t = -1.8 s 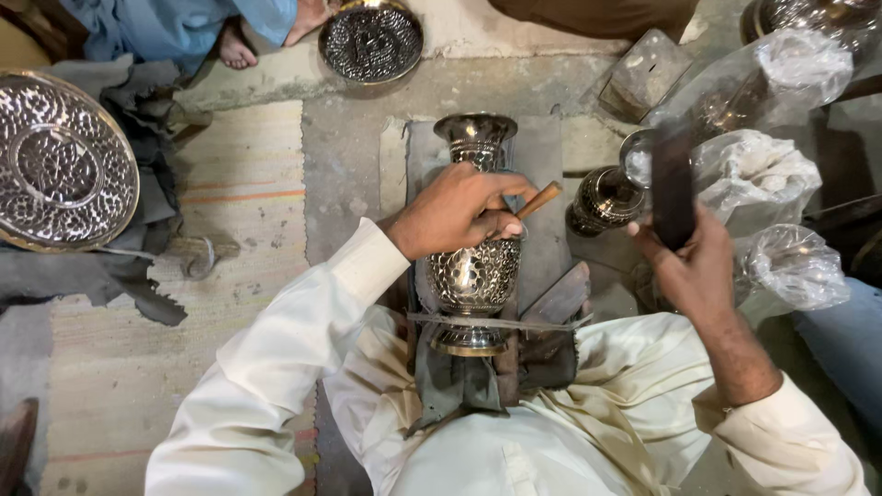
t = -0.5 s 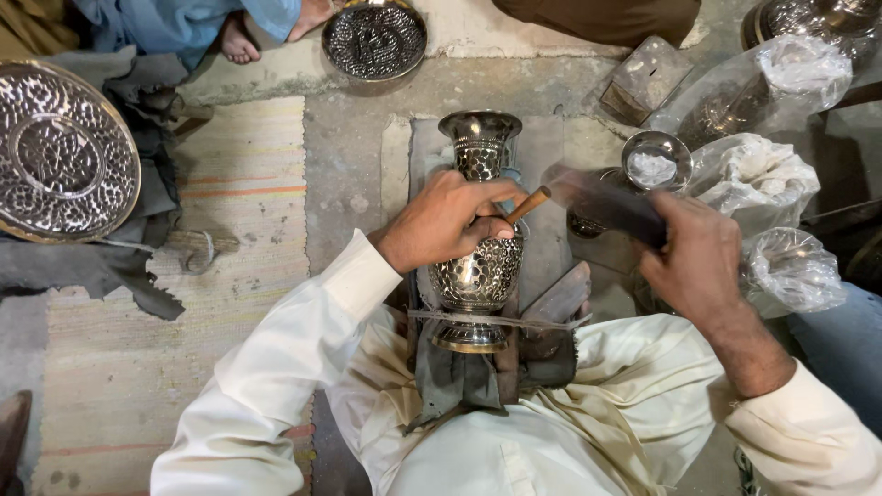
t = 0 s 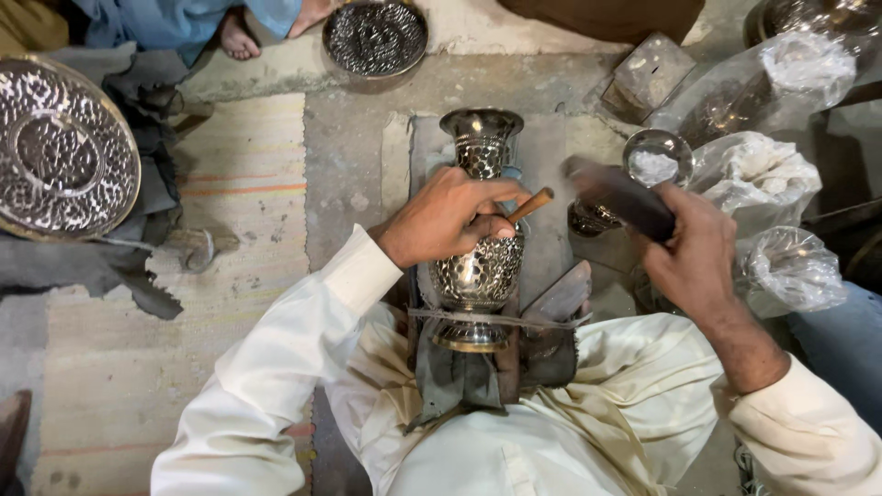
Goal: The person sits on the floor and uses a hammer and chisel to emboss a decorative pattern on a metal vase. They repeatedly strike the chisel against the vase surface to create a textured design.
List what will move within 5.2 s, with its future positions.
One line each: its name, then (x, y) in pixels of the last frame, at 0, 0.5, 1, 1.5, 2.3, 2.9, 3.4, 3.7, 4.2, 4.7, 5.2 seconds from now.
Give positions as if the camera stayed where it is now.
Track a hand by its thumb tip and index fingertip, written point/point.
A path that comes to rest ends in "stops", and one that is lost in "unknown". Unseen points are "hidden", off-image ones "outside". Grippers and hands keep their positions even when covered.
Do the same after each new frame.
small chisel with brown handle: (525, 208) (529, 212) (530, 214) (528, 202) (514, 207) (514, 211) (517, 215) (519, 216) (518, 199) (499, 195) (502, 208)
dark wooden bar mallet: (634, 204) (672, 198) (660, 213) (664, 188) (641, 194) (625, 201) (631, 195) (697, 163) (704, 155) (628, 199) (628, 179)
left hand: (517, 235)/(528, 196) (518, 238)/(530, 202) (515, 235)/(531, 203) (520, 231)/(528, 196) (503, 234)/(515, 195) (505, 237)/(517, 200) (504, 238)/(519, 202) (505, 236)/(521, 203) (508, 225)/(519, 186) (495, 223)/(504, 186) (495, 230)/(504, 195)
right hand: (637, 219)/(652, 204) (633, 218)/(655, 204) (641, 236)/(656, 212) (641, 221)/(655, 197) (629, 210)/(641, 188) (637, 215)/(650, 190) (637, 209)/(655, 196) (640, 221)/(655, 188) (641, 204)/(659, 185) (643, 230)/(643, 193) (639, 203)/(640, 173)

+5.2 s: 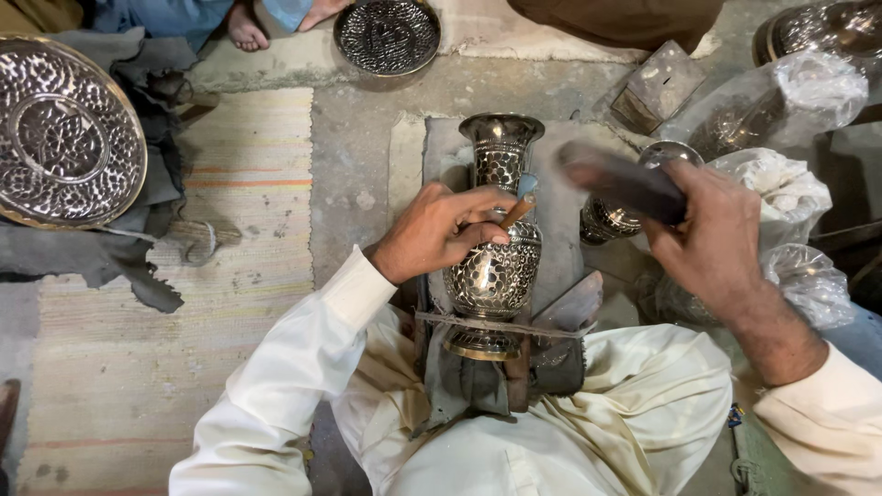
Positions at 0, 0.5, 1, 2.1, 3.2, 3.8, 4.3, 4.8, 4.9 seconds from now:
small chisel with brown handle: (514, 214) (516, 216) (519, 220) (525, 212) (434, 172) (412, 266) (454, 274) (461, 270) (462, 270)
dark wooden bar mallet: (641, 190) (666, 200) (645, 196) (648, 211) (555, 253) (584, 318) (601, 253) (621, 188) (620, 185)
left hand: (506, 236)/(516, 201) (507, 238)/(522, 203) (504, 237)/(523, 205) (511, 230)/(526, 194) (443, 177)/(440, 164) (428, 278)/(413, 250) (473, 281)/(448, 270) (482, 273)/(464, 273) (483, 272)/(464, 263)
right hand: (651, 215)/(655, 184) (663, 213)/(666, 181) (656, 208)/(672, 183) (672, 228)/(670, 202) (528, 269)/(536, 261) (569, 315)/(557, 310) (602, 289)/(598, 256) (585, 195)/(557, 178) (585, 189)/(558, 173)

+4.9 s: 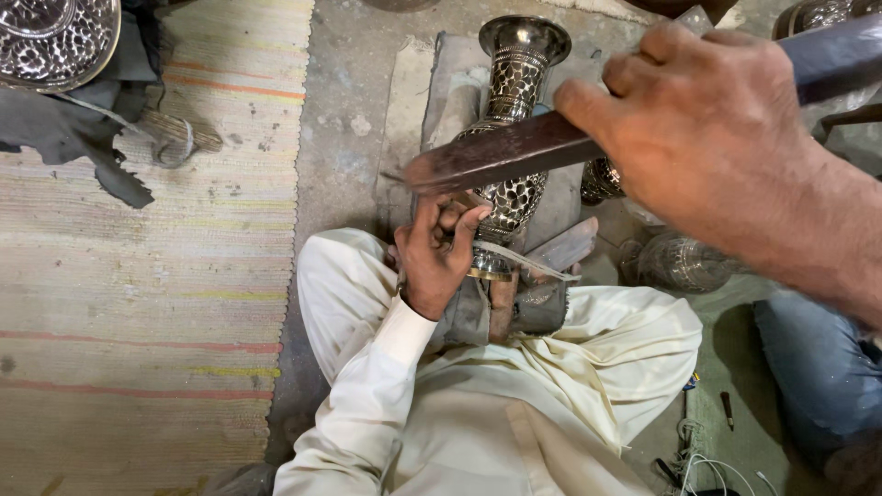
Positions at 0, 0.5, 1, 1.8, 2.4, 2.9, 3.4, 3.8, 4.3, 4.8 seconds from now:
small chisel with brown handle: (456, 203) (461, 200) (465, 199) (471, 197) (471, 204) (468, 197) (470, 199) (472, 201) (474, 203) hidden
dark wooden bar mallet: (641, 113) (642, 107) (624, 105) (644, 98) (620, 112) (656, 131) (674, 117) (663, 118) (627, 120) (676, 119)
left hand: (478, 208)/(459, 196) (481, 208)/(464, 194) (483, 207)/(466, 191) (484, 210)/(468, 184) (491, 214)/(472, 203) (481, 210)/(463, 197) (494, 215)/(478, 209) stops
right hand: (603, 115)/(579, 93) (612, 118)/(588, 74) (622, 106)/(612, 81) (634, 109)/(618, 73) (622, 119)/(606, 88) (657, 148)/(635, 99) (655, 130)/(635, 102) (632, 139)/(617, 108) (629, 130)/(616, 99) (639, 134)/(625, 109)

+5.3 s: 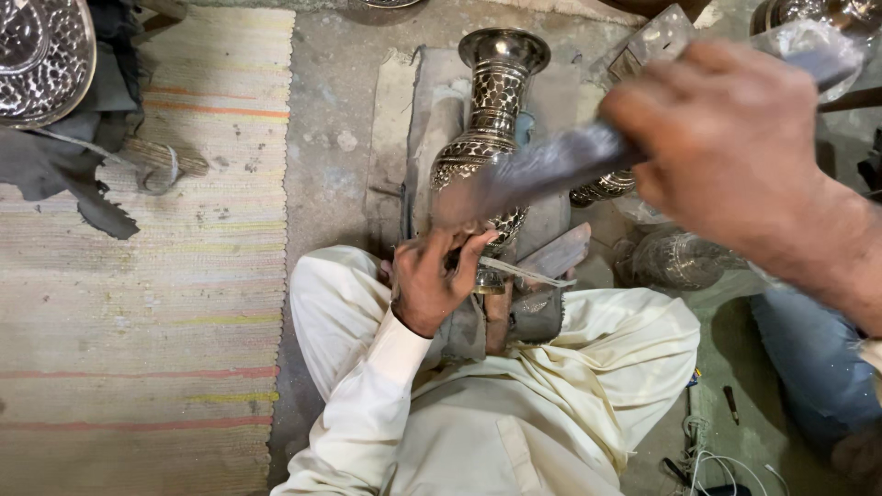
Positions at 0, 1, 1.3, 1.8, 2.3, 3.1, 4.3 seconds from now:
dark wooden bar mallet: (648, 135) (641, 178) (665, 163) (668, 161) (659, 157) (670, 152) (620, 232)
left hand: (485, 234)/(472, 221) (485, 231)/(471, 223) (481, 232)/(476, 217) (478, 229)/(473, 217) (481, 228)/(470, 218) (481, 229)/(474, 218) (436, 261)/(416, 248)
right hand: (645, 141)/(628, 109) (635, 193)/(624, 157) (652, 180)/(637, 146) (649, 167)/(639, 142) (644, 170)/(638, 131) (649, 173)/(638, 140) (582, 234)/(595, 237)

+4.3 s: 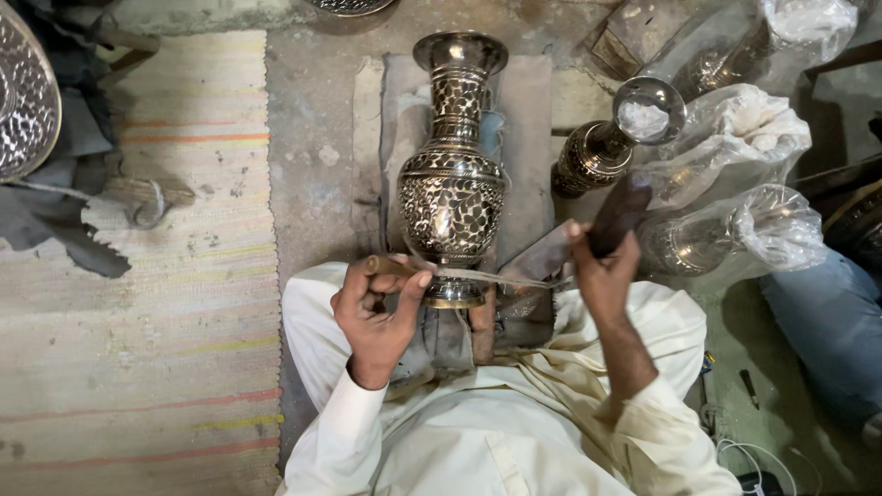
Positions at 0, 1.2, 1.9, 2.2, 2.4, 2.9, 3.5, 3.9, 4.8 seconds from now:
small chisel with brown handle: (393, 267) (466, 231) (470, 227) (471, 225) (471, 226) (472, 227) (467, 229) (433, 203) (367, 154)
dark wooden bar mallet: (615, 220) (599, 196) (647, 165) (626, 163) (637, 169) (634, 163) (662, 173) (653, 190) (546, 174)
left hand: (422, 271)/(400, 260) (466, 243)/(459, 221) (460, 243)/(454, 235) (465, 241)/(460, 225) (463, 243)/(460, 223) (460, 243)/(459, 220) (470, 244)/(464, 221) (468, 243)/(458, 234) (373, 149)/(362, 138)
right hand: (576, 226)/(590, 228) (611, 199)/(614, 166) (627, 187)/(610, 153) (630, 179)/(622, 147) (636, 181)/(625, 149) (637, 183)/(627, 149) (651, 188)/(639, 155) (644, 207)/(628, 169) (519, 201)/(520, 187)

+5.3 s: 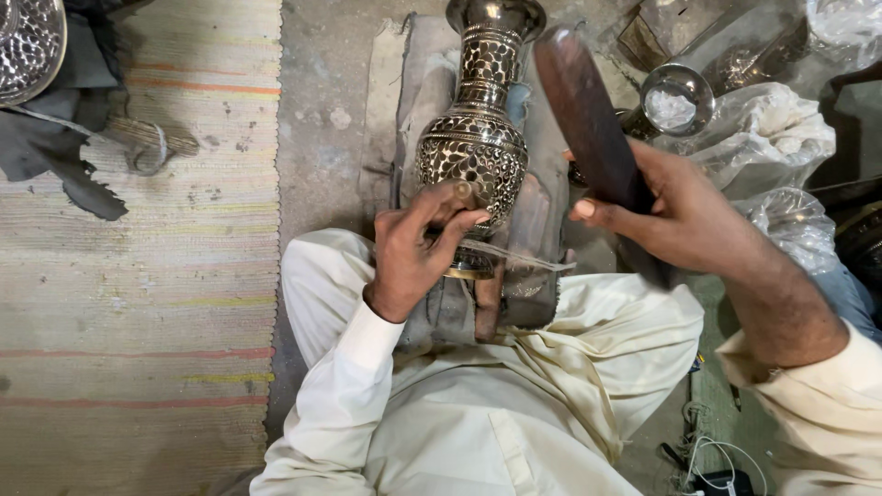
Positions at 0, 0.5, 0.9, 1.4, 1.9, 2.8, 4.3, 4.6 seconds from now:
dark wooden bar mallet: (606, 154) (665, 143) (671, 121) (643, 113) (665, 120) (664, 128) (677, 147) (673, 139)
left hand: (476, 212)/(463, 180) (472, 207)/(458, 193) (474, 206)/(464, 197) (477, 206)/(459, 200) (478, 208)/(468, 192) (480, 216)/(467, 199) (485, 214)/(483, 192) (485, 214)/(485, 183)
right hand: (590, 215)/(590, 171) (646, 145)/(630, 109) (652, 140)/(629, 99) (658, 138)/(636, 99) (657, 132)/(635, 94) (662, 142)/(651, 109) (666, 143)/(660, 123) (663, 148)/(668, 117)

